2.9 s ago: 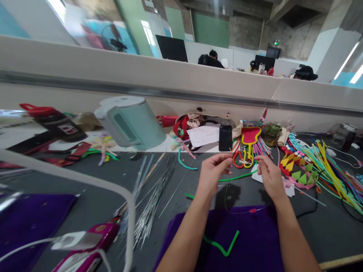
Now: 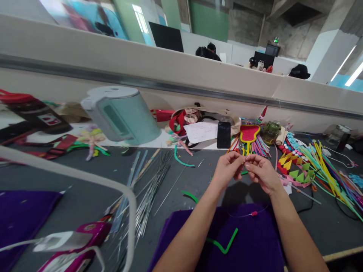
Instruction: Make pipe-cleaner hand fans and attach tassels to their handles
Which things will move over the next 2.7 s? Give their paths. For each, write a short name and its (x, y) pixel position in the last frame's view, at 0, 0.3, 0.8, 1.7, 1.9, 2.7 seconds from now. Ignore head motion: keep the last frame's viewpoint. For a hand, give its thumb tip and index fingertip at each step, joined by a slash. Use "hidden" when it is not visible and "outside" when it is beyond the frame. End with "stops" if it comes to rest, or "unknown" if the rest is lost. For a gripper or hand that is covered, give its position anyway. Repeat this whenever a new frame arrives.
thin string loop with pink bead: (254, 214) (248, 203) (248, 207) (258, 213) (259, 213) hidden
left hand: (248, 156)/(244, 163) (250, 161)/(247, 160) (250, 166)/(249, 163) (243, 157)/(237, 163) (244, 158)/(239, 163) (253, 162)/(252, 165)
right hand: (244, 166)/(246, 161) (246, 163)/(249, 160) (249, 164)/(252, 164) (258, 160)/(255, 163) (251, 164)/(251, 167) (253, 162)/(250, 163)

